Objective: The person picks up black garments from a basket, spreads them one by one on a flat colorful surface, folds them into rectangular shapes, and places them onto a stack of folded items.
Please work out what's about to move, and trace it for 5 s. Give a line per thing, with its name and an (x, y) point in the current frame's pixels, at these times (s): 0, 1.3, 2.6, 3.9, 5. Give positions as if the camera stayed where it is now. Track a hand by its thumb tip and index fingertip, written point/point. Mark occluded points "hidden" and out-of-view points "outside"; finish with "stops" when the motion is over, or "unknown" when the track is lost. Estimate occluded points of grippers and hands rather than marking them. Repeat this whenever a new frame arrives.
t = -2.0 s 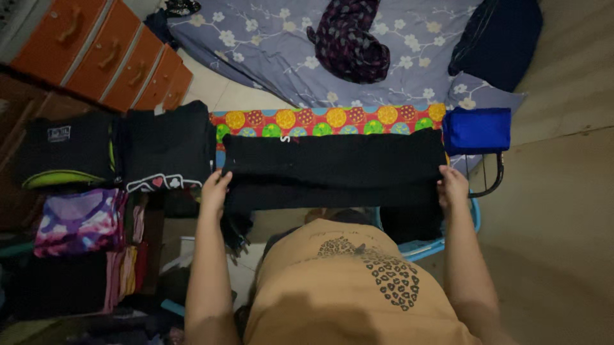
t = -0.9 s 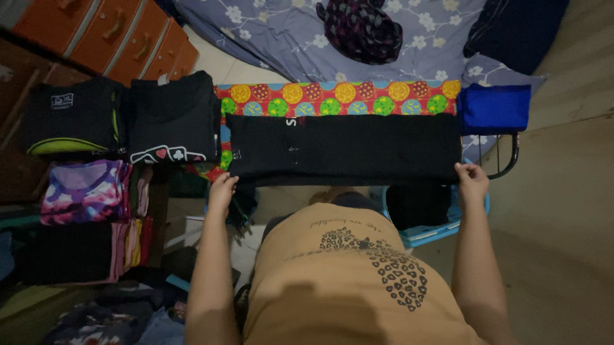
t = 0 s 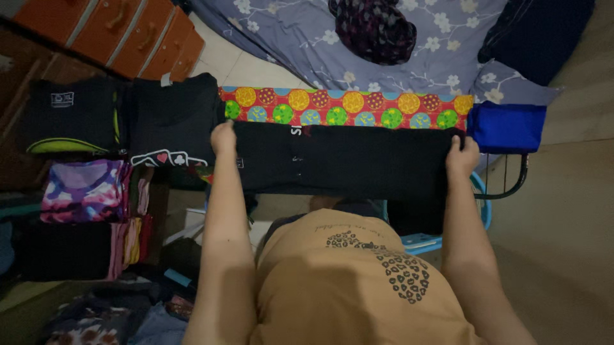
black T-shirt with white lettering and checkered print: (345, 159) (326, 153) (340, 147) (308, 115) (301, 132)
left hand: (231, 118)/(232, 124) (327, 151)/(334, 144) (325, 163)/(313, 142) (284, 140)/(281, 134) (263, 135)/(261, 131)
right hand: (454, 132)/(463, 136) (391, 158)/(408, 131) (394, 145)/(396, 125) (319, 130)/(313, 107) (312, 141)/(310, 139)

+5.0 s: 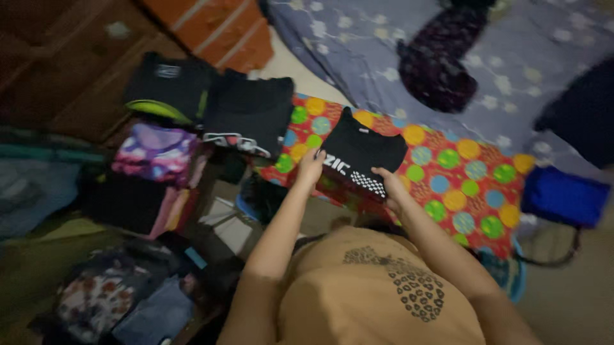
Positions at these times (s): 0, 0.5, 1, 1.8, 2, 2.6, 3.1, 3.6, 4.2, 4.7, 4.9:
black T-shirt with white lettering and checkered print: (358, 158) (227, 115) (238, 130) stops
black T-shirt with shiny print: (437, 259) (437, 259) (437, 259) (437, 259) (437, 259) (435, 258) (465, 291) (525, 336) (481, 298) (462, 299) (477, 317)
left hand: (323, 153)/(321, 148) (194, 126)/(182, 122) (233, 156)/(223, 152) (464, 281)/(465, 277) (469, 280)/(468, 275) (456, 286)/(459, 268) (499, 298)/(519, 292) outside outside (455, 278)/(463, 255) (492, 333)/(523, 310)
right hand: (371, 168)/(367, 167) (248, 124)/(259, 114) (283, 149)/(285, 143) (487, 295)/(490, 293) (475, 297)/(484, 293) (477, 279)/(476, 275) outside outside outside outside outside

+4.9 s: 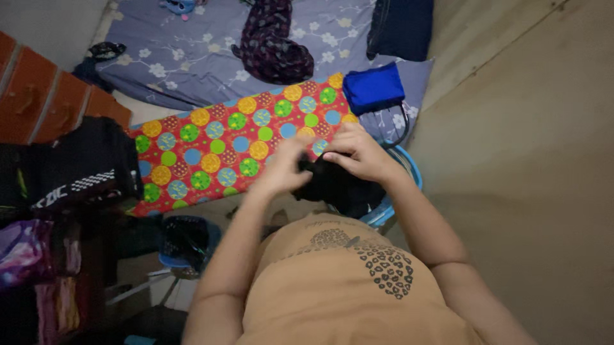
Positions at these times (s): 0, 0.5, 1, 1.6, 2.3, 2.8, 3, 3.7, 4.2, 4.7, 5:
black T-shirt with shiny print: (338, 184) (307, 146) (264, 135) (259, 127) (287, 130) (320, 150) (308, 169) (309, 156) (316, 159) (317, 152) (318, 157)
left hand: (306, 173)/(309, 142) (312, 177)/(301, 147) (233, 106)/(247, 100) (252, 129)/(249, 111) (245, 135)/(232, 108) (287, 131)/(291, 124) (277, 142)/(286, 135) (282, 151)/(285, 130) (298, 161)/(297, 149) (289, 168)/(283, 142) (262, 148)/(269, 129)
right hand: (328, 157)/(330, 152) (315, 89)/(310, 92) (283, 159)/(278, 142) (267, 110)/(260, 100) (334, 107)/(325, 100) (349, 150)/(338, 120) (347, 154)/(338, 145) (342, 137)/(332, 124) (335, 148)/(323, 131) (349, 140)/(327, 134) (376, 155)/(332, 134)

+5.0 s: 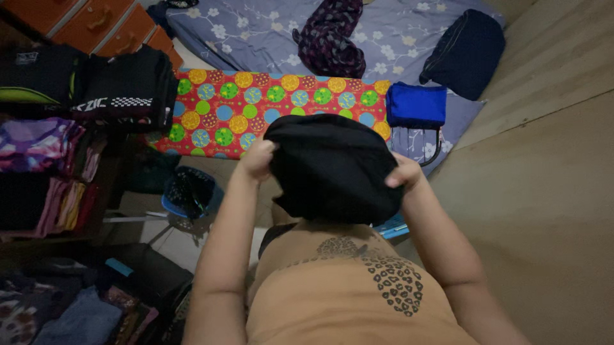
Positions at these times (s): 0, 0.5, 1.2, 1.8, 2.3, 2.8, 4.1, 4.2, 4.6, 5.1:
black T-shirt with shiny print: (334, 168) (306, 155) (310, 164) (310, 169) (306, 167) (294, 150) (332, 167) (326, 169) (309, 186) (299, 174)
left hand: (283, 142)/(295, 126) (305, 147)/(321, 145) (296, 155)/(313, 138) (305, 175)/(317, 155) (299, 174)/(289, 151) (281, 149)/(277, 134) (296, 183)/(304, 178) (292, 168)/(303, 164) (305, 169)/(324, 169) (252, 163)/(259, 173)
right hand: (393, 183)/(356, 149) (334, 166)/(334, 141) (346, 139)/(348, 130) (316, 181)/(308, 169) (336, 140)/(329, 144) (328, 183)/(321, 159) (365, 128)/(368, 130) (360, 125)/(366, 116) (296, 169)/(283, 174) (355, 142)/(346, 130)

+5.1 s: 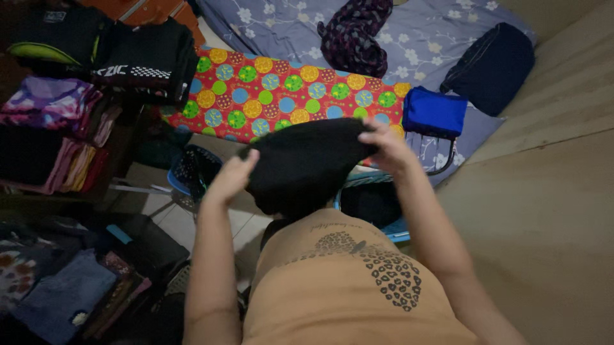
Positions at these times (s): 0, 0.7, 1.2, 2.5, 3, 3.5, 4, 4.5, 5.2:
black T-shirt with shiny print: (302, 165) (318, 158) (288, 167) (278, 83) (287, 97) (287, 90) (287, 91) (286, 81) (269, 14)
left hand: (257, 149)/(262, 159) (311, 152)/(316, 146) (270, 145)/(270, 129) (224, 43)/(201, 20) (222, 71)/(219, 77) (220, 70)/(199, 62) (205, 105)/(192, 103) (214, 102)/(210, 104) outside
right hand: (363, 139)/(355, 127) (342, 148)/(335, 122) (350, 171)/(342, 158) (351, 64)/(361, 54) (343, 116)/(344, 122) (355, 92)/(355, 98) (368, 109)/(369, 112) (340, 121)/(345, 124) outside/(394, 8)

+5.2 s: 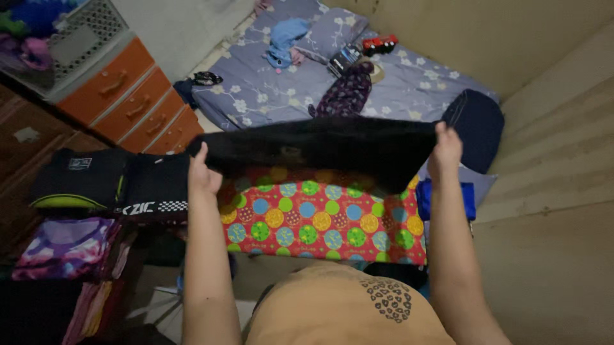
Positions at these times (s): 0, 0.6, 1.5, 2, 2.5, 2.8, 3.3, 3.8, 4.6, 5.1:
black T-shirt with shiny print: (317, 149) (310, 151) (331, 220) (330, 222) (328, 196) (329, 184) (345, 140) (356, 157) (345, 197) (344, 193)
left hand: (204, 142)/(213, 135) (184, 149)/(174, 136) (244, 255)/(234, 247) (245, 264)/(230, 253) (239, 220)/(224, 218) (225, 185)/(224, 180) (205, 140)/(203, 126) (199, 137)/(196, 126) (229, 222)/(223, 220) (228, 215)/(220, 216)
right hand: (440, 123)/(437, 133) (454, 117)/(451, 123) (441, 267)/(436, 270) (445, 272)/(438, 266) (419, 237)/(421, 231) (440, 188)/(433, 188) (507, 120)/(495, 112) (535, 156)/(526, 150) (451, 234)/(453, 237) (449, 242)/(455, 239)

